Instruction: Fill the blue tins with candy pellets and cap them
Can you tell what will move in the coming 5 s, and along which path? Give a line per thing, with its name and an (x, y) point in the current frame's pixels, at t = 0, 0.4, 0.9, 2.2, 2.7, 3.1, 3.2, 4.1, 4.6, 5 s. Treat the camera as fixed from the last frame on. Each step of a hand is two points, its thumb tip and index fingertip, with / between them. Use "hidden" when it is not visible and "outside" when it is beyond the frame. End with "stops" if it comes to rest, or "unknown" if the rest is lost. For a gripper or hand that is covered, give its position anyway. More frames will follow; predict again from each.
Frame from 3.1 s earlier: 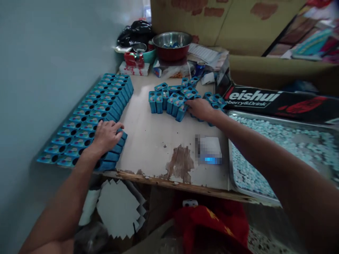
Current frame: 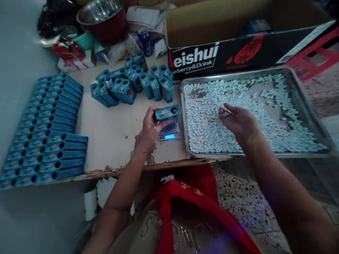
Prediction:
blue candy tin: (167, 114) (168, 118) (170, 118) (181, 121) (183, 117) (88, 119) (76, 122) (73, 133) (72, 131) (72, 131)
blue candy tin: (129, 92) (129, 92) (129, 92) (129, 92) (129, 92) (129, 92) (129, 92) (131, 100) (162, 114) (163, 117)
left hand: (171, 121)/(161, 111) (171, 124)/(162, 115) (133, 133)/(125, 125) (175, 123)/(183, 114) (179, 120)/(182, 112) (93, 122)/(89, 109) (79, 125)/(75, 113) (79, 131)/(79, 125) unknown
right hand: (224, 104)/(226, 104) (201, 108)/(201, 109) (202, 117)/(196, 110) (194, 108)/(194, 114) (191, 111)/(191, 112) unknown

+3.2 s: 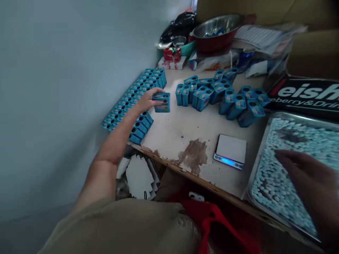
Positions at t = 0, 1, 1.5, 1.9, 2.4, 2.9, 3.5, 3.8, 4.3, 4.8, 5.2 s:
blue candy tin: (162, 102) (152, 109) (152, 106) stops
blue candy tin: (204, 99) (211, 104) (243, 132) (244, 136) (244, 136) (244, 136) (296, 141) (298, 140) (301, 141) (243, 138) (242, 141)
left hand: (163, 105)/(164, 96) (155, 109)/(156, 105) unknown
right hand: (277, 157)/(273, 156) (219, 102)/(217, 103) (247, 134)/(244, 133) outside (301, 172)/(300, 168) (271, 173)/(276, 162) (296, 143)/(298, 143) (300, 142)/(297, 143) (298, 138)/(297, 141) (293, 141)/(299, 143) (281, 144)/(286, 141)

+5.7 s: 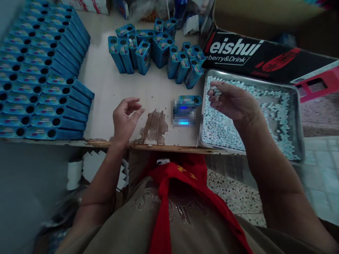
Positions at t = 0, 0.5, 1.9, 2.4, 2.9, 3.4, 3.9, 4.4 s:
blue candy tin: (189, 104) (189, 104) (207, 90) (206, 94) (194, 94) (193, 100) stops
left hand: (143, 110)/(139, 101) (156, 109)/(152, 98) (203, 104)/(210, 105) (195, 99)/(205, 96) (189, 101)/(188, 90) (186, 108)/(181, 92) (151, 110)/(145, 103) (147, 111)/(144, 102)
right hand: (213, 90)/(211, 87) (204, 87)/(206, 90) (221, 92)/(214, 101) (212, 96)/(211, 96) (204, 103)/(208, 98) (210, 97)/(213, 98) (205, 97)/(208, 102) (199, 94)/(206, 90)

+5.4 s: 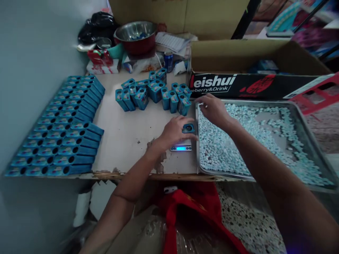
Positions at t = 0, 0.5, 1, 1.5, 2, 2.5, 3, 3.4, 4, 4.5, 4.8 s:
blue candy tin: (187, 129) (99, 111) (94, 124) (93, 120) stops
blue candy tin: (184, 104) (182, 116) (180, 131) stops
left hand: (193, 133)/(194, 124) (106, 110)/(99, 104) (104, 119)/(104, 115) (152, 141)/(151, 135) (159, 144)/(161, 134) (173, 141)/(171, 123) (163, 141)/(161, 128) (162, 134)/(160, 128) (177, 125)/(176, 124) (180, 116)/(178, 119) (204, 125)/(209, 125)

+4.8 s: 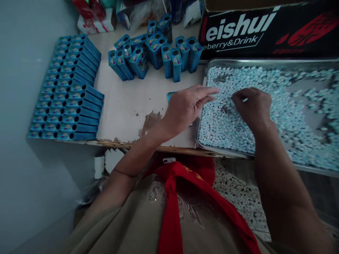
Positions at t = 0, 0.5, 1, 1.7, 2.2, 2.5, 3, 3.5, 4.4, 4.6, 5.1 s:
blue candy tin: (171, 97) (179, 99) (195, 96) (188, 92) (180, 102) (181, 103) (181, 103) (186, 102) (191, 100) (184, 98) (179, 104)
left hand: (202, 92)/(209, 93) (185, 108)/(176, 92) (195, 98)/(200, 91) (191, 100)/(188, 86) (186, 111)/(179, 96) (159, 102)/(147, 88) (184, 108)/(175, 79) (183, 114)/(185, 88) (185, 102)/(193, 94) (188, 105)/(184, 93) (172, 106)/(166, 92)
right hand: (233, 98)/(230, 100) (212, 84)/(209, 93) (213, 86)/(209, 95) (207, 95)/(211, 93) (222, 105)/(221, 104) (220, 115)/(220, 110) (220, 100)/(222, 88) (199, 71)/(193, 65) (195, 100)/(200, 97) (202, 99)/(205, 99) (199, 95)/(199, 89)

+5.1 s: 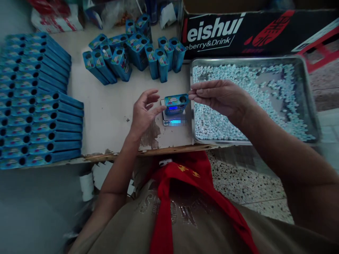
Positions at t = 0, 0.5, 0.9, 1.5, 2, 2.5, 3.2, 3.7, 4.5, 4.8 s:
blue candy tin: (176, 104) (176, 104) (176, 104) (179, 102) (94, 67) (63, 94) (56, 90) (56, 90) hidden hidden
blue candy tin: (163, 66) (163, 66) (163, 66) (163, 66) (159, 70) (169, 91) (173, 102) stops
left hand: (167, 107)/(158, 94) (160, 99)/(152, 90) (179, 101)/(167, 85) (181, 111)/(179, 92) (106, 77)/(103, 59) (71, 88)/(68, 91) (140, 127)/(140, 118) (141, 120)/(144, 111) (156, 113)/(157, 105) (153, 113)/(153, 107)
right hand: (192, 93)/(192, 88) (211, 80)/(210, 72) (210, 83)/(208, 76) (193, 91)/(183, 93) (169, 60)/(162, 62) (176, 88)/(178, 91) (203, 125)/(202, 121) unknown

